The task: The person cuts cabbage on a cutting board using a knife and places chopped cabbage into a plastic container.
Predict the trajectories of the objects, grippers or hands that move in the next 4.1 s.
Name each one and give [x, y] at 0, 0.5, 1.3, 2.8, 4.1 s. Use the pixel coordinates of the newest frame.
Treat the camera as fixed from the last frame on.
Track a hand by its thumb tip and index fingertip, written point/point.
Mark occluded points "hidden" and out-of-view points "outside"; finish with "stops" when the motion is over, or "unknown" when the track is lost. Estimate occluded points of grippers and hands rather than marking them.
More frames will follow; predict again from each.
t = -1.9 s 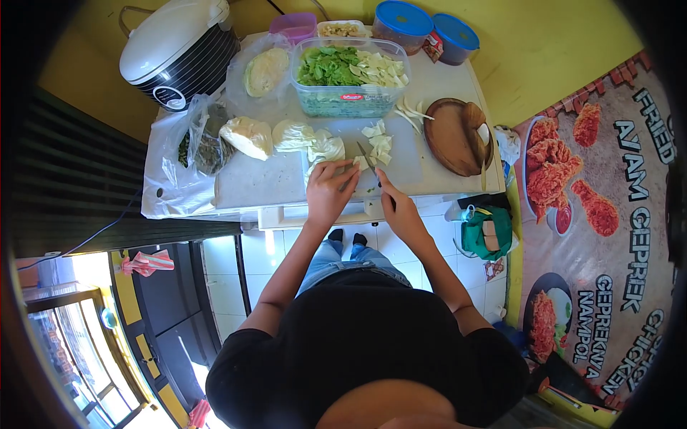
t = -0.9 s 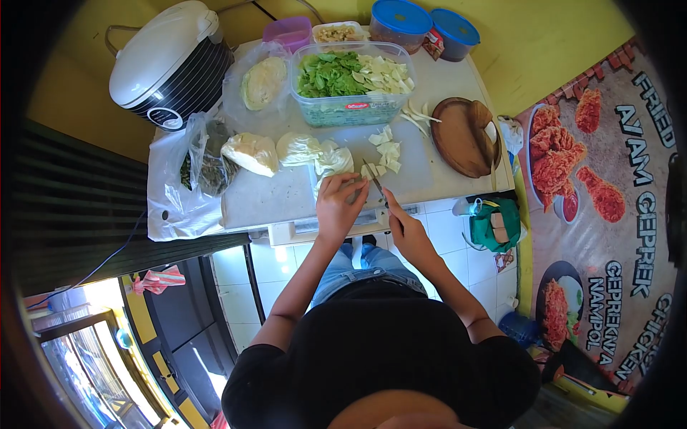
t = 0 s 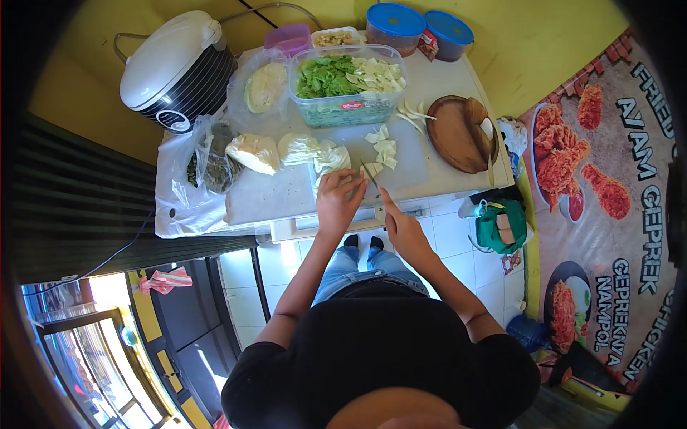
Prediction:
black-handled knife: [375, 182] [378, 187] [421, 170] [404, 148] [409, 150]
chopped cabbage pieces: [377, 158] [379, 158] [388, 153] [376, 69] hidden
left hand: [363, 185]/[361, 176] [362, 185]/[362, 176] [398, 174]/[397, 128] [375, 85]/[386, 61] [374, 148]/[384, 139]
right hand: [385, 217]/[383, 185] [391, 222]/[388, 191] [424, 196]/[426, 171] [411, 168]/[408, 149] [416, 172]/[413, 149]

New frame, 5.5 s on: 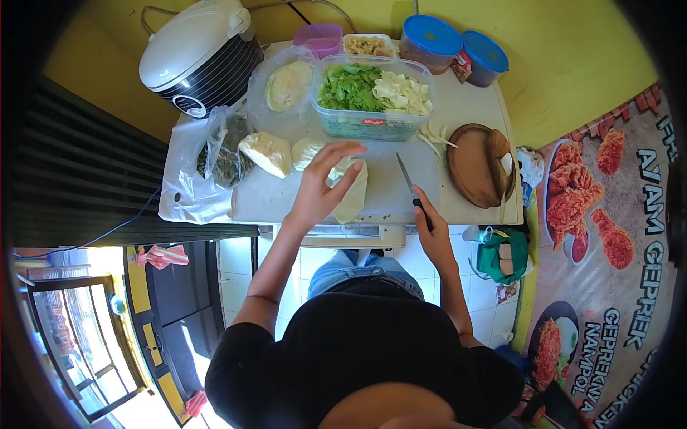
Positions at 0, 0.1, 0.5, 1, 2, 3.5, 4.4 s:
black-handled knife: [411, 186] [408, 188] [404, 197] [416, 198] [398, 193] [378, 176] [382, 184]
large cabbage leaf: [350, 190] [350, 184] [369, 182] [369, 179] [371, 178] [366, 176] [364, 179]
left hand: [359, 168]/[362, 150] [355, 192]/[357, 175] [368, 220]/[380, 210] [355, 210]/[372, 198] [364, 200]/[371, 182] [369, 197]/[371, 184] [371, 199]/[372, 184]
right hand: [415, 210]/[416, 186] [413, 212]/[413, 189] [408, 215]/[407, 192] [419, 222]/[421, 198] [405, 214]/[403, 190] [386, 206]/[385, 176] [393, 225]/[392, 193]

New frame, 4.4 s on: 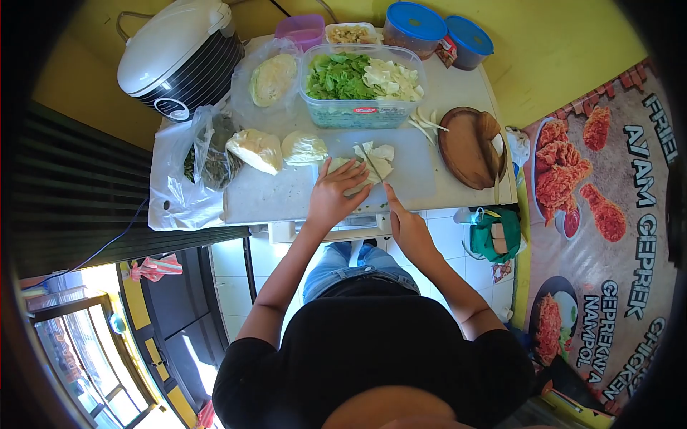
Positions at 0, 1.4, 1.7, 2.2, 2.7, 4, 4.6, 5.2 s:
black-handled knife: [377, 173] [415, 198] [436, 198] [411, 196] [411, 187] [386, 178] [387, 185] [397, 179]
large cabbage leaf: [360, 168] [319, 179] stops
cut cabbage leaf pieces: hidden [395, 156] [395, 154] [383, 172] [381, 162] [377, 163] [376, 165] [373, 170]
left hand: [367, 188]/[367, 174] [372, 185]/[376, 166] [400, 187]/[403, 164] [389, 199]/[385, 186] [364, 183]/[373, 176] [370, 181]/[367, 170] stops
right hand: [391, 213]/[388, 181] [420, 227]/[419, 201] [436, 220]/[439, 195] [414, 214]/[413, 189] [416, 209]/[413, 185] [393, 207]/[393, 177] [395, 221]/[394, 188] [403, 205]/[402, 178]

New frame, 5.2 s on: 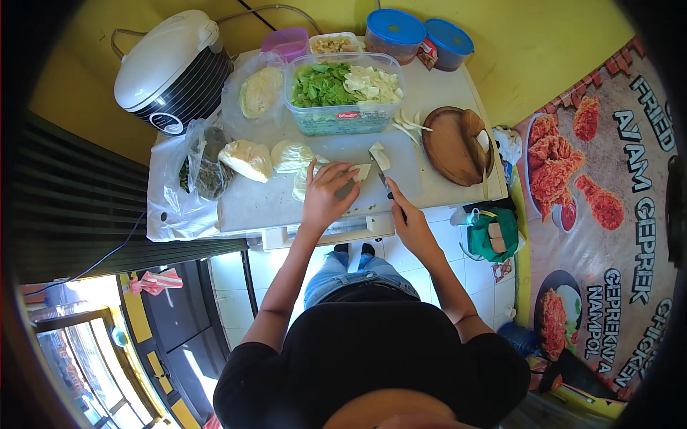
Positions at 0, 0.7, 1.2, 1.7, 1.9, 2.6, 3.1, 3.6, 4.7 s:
black-handled knife: [383, 180] [369, 184] [368, 184] [365, 178] [370, 189] [378, 185] [368, 183] [367, 182] [405, 179]
left hand: [354, 186]/[356, 173] [354, 184]/[353, 173] [355, 185]/[353, 175] [355, 185]/[353, 175] [353, 183]/[351, 173] [354, 181]/[349, 171] [353, 180]/[349, 171] [353, 181]/[349, 173] [358, 169]/[353, 150]
right hand: [391, 206]/[388, 179] [380, 213]/[377, 184] [379, 218]/[378, 187] [375, 210]/[372, 181] [381, 226]/[380, 195] [390, 213]/[386, 185] [383, 217]/[378, 188] [381, 213]/[376, 183] [409, 198]/[408, 173]

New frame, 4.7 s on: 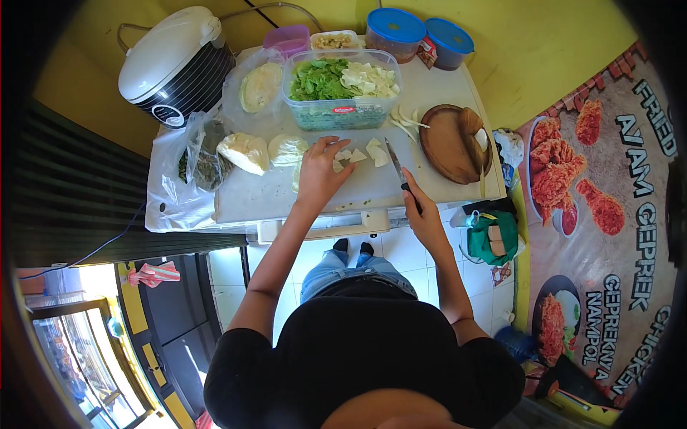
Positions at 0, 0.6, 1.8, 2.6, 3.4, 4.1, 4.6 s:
black-handled knife: [400, 175] [374, 175] [387, 175] [391, 174] [387, 167] [391, 156] [388, 155]
cut cabbage leaf pieces: [348, 158] [350, 158] [353, 154] [354, 155] [363, 163] [377, 78] hidden
left hand: [354, 163]/[349, 145] [350, 164]/[347, 155] [342, 158]/[339, 138] [345, 156]/[341, 149] [355, 170]/[364, 161] [362, 95]/[380, 76] [361, 76]/[366, 58]
right hand: [404, 194]/[403, 169] [383, 197]/[377, 172] [394, 198]/[390, 173] [395, 196]/[392, 173] [395, 189]/[391, 165] [398, 172]/[394, 148] [397, 171]/[390, 148]

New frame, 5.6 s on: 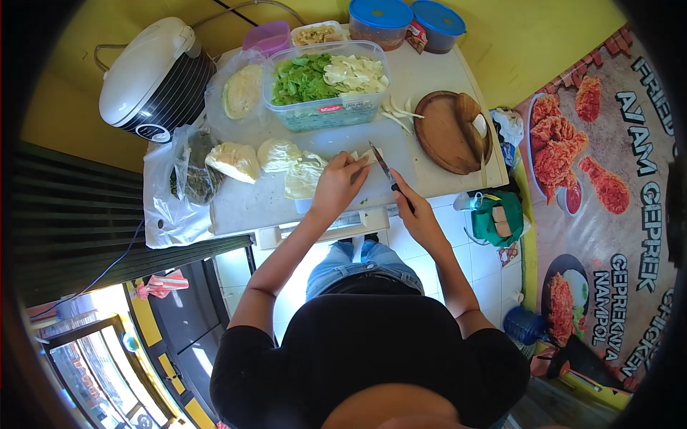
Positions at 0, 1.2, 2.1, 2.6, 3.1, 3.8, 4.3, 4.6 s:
black-handled knife: [390, 176] [390, 182] [372, 183] [372, 184] [404, 172] [408, 161] [401, 154] [393, 154]
small folded cabbage piece: [364, 159] [361, 161] [359, 160] [357, 159] [362, 157] [377, 156] [369, 126] [359, 67]
left hand: [366, 173]/[367, 161] [356, 178]/[358, 161] [349, 172]/[348, 161] [350, 173]/[348, 162] [355, 163]/[358, 147] [380, 168]/[381, 155] [377, 144]/[379, 128] [364, 80]/[364, 64]
right hand: [395, 195]/[392, 169] [397, 204]/[394, 179] [382, 208]/[377, 178] [382, 212]/[377, 183] [410, 196]/[407, 168] [414, 182]/[410, 157] [408, 174]/[404, 149] [400, 173]/[395, 149]

